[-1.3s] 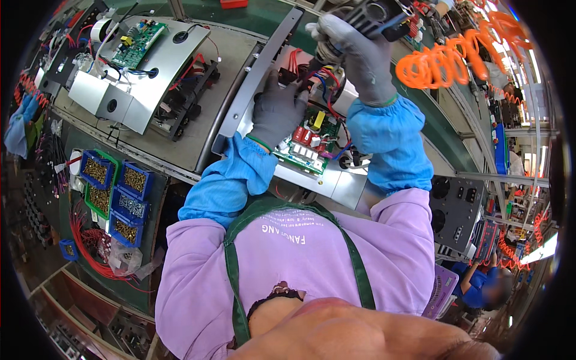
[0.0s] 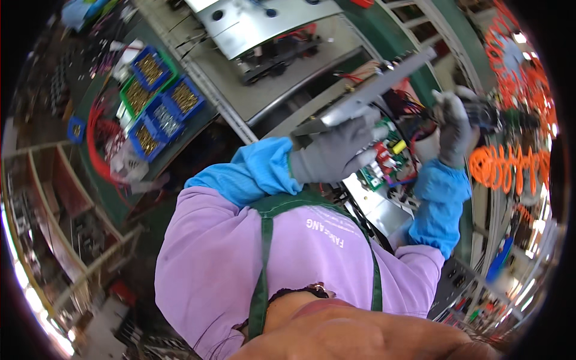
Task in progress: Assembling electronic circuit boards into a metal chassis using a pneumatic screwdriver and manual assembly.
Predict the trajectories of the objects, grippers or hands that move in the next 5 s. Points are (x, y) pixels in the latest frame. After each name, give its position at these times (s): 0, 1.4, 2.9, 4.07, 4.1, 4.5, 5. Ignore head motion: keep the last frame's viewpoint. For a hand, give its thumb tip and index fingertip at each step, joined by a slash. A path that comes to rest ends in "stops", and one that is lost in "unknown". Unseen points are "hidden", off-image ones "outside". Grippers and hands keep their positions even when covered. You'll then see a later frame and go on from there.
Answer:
pneumatic screwdriver: (477, 115) (466, 116) (471, 206) (467, 199) (467, 199) (474, 182) (456, 144)
left hand: (365, 150)/(379, 126) (178, 113)/(175, 108) (350, 147)/(360, 147) (354, 141)/(361, 149) (352, 139)/(359, 149) (366, 173)/(381, 159) (368, 168)/(377, 157)
right hand: (452, 100)/(456, 88) (452, 101)/(459, 92) (479, 197)/(464, 187) (475, 190)/(459, 174) (476, 189)/(459, 175) (461, 162)/(446, 148) (433, 131)/(446, 116)

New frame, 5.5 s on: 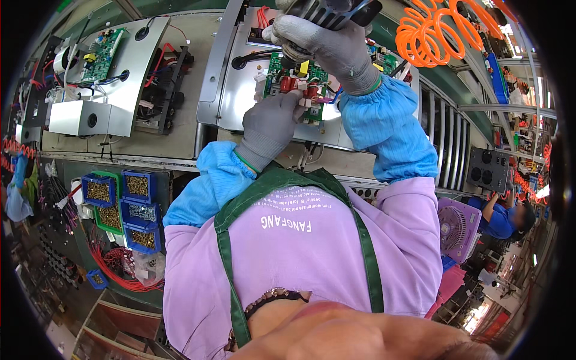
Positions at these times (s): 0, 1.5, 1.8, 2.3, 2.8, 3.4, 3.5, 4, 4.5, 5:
pneumatic screwdriver: (322, 16) (409, 48) (409, 50) (398, 45) (378, 32) (320, 21) (319, 23) (347, 25) (455, 99) (451, 97)
left hand: (301, 109)/(297, 95) (258, 103)/(267, 106) (253, 100)/(265, 111) (255, 97)/(270, 110) (256, 102)/(269, 100) (261, 108)/(275, 100) (264, 110)/(275, 104) (270, 112)/(278, 102) (291, 114)/(298, 107) (302, 108)/(313, 116)
right hand: (279, 27)/outside (404, 30)/(373, 41) (407, 32)/(373, 44) (394, 33)/(363, 45) (340, 35)/(323, 43) (283, 36)/(278, 22) (274, 37)/(274, 21) (316, 24)/(296, 26) (473, 82)/(444, 50) (479, 104)/(488, 81)

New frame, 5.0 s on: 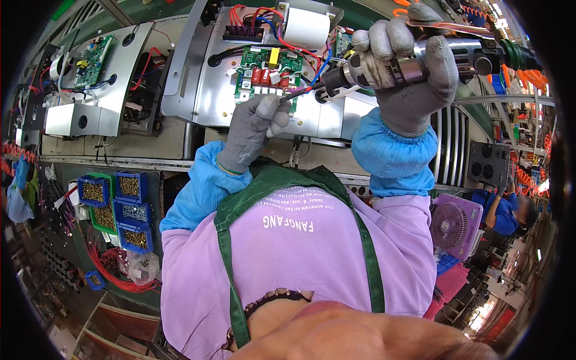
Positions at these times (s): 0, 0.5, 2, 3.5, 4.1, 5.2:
pneumatic screwdriver: (423, 63) (413, 46) (344, 20) (415, 53) (410, 49) (407, 58)
left hand: (271, 98)/(286, 106) (304, 112)/(312, 108) (310, 105)/(316, 106) (276, 103)/(288, 92) (278, 95)/(291, 90) (307, 89)/(316, 111)
right hand: (459, 69)/(462, 37) (392, 42)/(397, 9) (298, 32)/(293, 30) (421, 49)/outside (428, 37)/(401, 4) (390, 53)/(360, 11)

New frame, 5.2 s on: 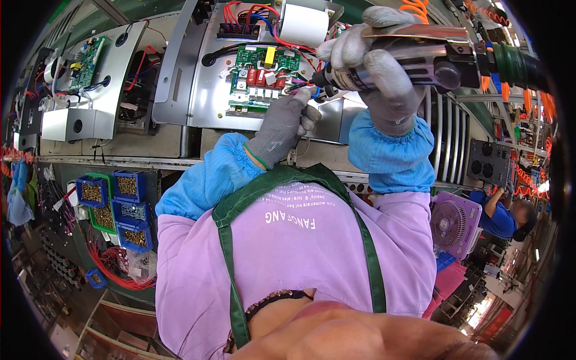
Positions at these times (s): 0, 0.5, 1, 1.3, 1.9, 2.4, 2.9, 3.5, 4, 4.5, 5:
pneumatic screwdriver: (414, 67) (368, 42) (337, 34) (351, 33) (449, 126) (455, 128) (446, 125) (465, 132) (466, 138) (489, 180) (441, 126)
white cable with black tip: hidden hidden hidden hidden (372, 83) (372, 83) (372, 83) (372, 83) (372, 83) (346, 77) (285, 152)
left hand: (305, 89)/(314, 111) (312, 103)/(317, 115) (312, 104)/(316, 117) (283, 94)/(303, 100) (273, 78)/(312, 95) (300, 112)/(311, 104) (314, 110)/(317, 104) (304, 94)/(316, 94) (327, 99)/(333, 96) (352, 59)/(353, 52) (250, 125)/(256, 138)
right hand: (395, 60)/(363, 12) (316, 62)/(313, 20) (285, 67)/(286, 39) (304, 51)/(303, 30) (459, 124)/(451, 56) (466, 121)/(458, 66) (459, 123)/(451, 63) (488, 133)/(473, 108) (493, 141)/(486, 115) (516, 217)/(513, 189) (490, 139)/(481, 76)

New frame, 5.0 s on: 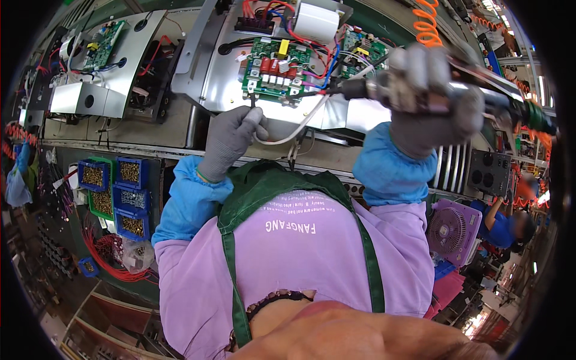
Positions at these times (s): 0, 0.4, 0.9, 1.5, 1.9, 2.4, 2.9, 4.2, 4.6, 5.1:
pneumatic screwdriver: (436, 94) (344, 43) (288, 13) (295, 8) (293, 2) (300, 2) (308, 4) (285, 1) (373, 15) (453, 96)
white cable with black tip: (292, 137) (284, 141) (281, 136) (268, 134) (281, 130) (295, 117) hidden hidden (277, 106) (277, 106)
left hand: (260, 110)/(264, 125) (260, 109)/(271, 124) (260, 104)/(269, 118) (250, 113)/(256, 97) (261, 120)/(268, 102) (286, 130)/(288, 113) (310, 124)/(313, 117) (141, 194)/(137, 191) (120, 180)/(122, 179) (297, 106)/(304, 103)
right hand: (482, 106)/(465, 47) (322, 41)/outside (247, 33)/(242, 10) (248, 30)/(250, 15) (240, 43)/(239, 18) (257, 57)/(246, 22) (258, 52)/(245, 25) (265, 29)/outside (391, 20)/outside (490, 103)/(469, 49)

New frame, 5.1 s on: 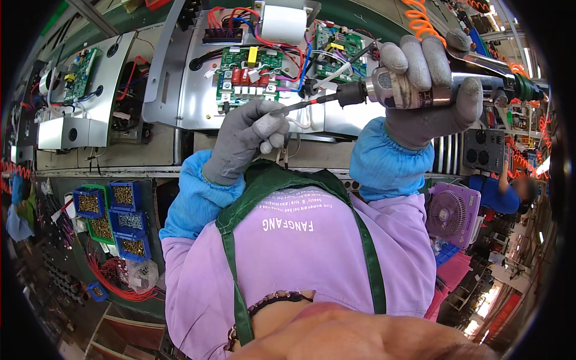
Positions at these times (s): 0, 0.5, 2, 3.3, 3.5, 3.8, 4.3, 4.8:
pneumatic screwdriver: (436, 90) (441, 92) (482, 122) (441, 64) (424, 55) (402, 50) (367, 44) (350, 56)
white cable with black tip: (335, 74) (335, 74) (342, 59) (313, 81) (311, 93) (309, 100) (304, 115) (310, 125)
left hand: (273, 115)/(281, 110) (282, 104)/(290, 104) (319, 66)/(311, 66) (304, 72)/(320, 82) (308, 76)/(322, 88) (309, 77)/(322, 98) (296, 91)/(313, 95) (295, 137)/(291, 111)
right hand: (480, 94)/(452, 34) (470, 88)/(465, 42) (518, 149)/(508, 127) (478, 83)/(461, 25) (436, 56)/outside (402, 42)/outside (349, 43)/(321, 7) (299, 92)/(287, 42)

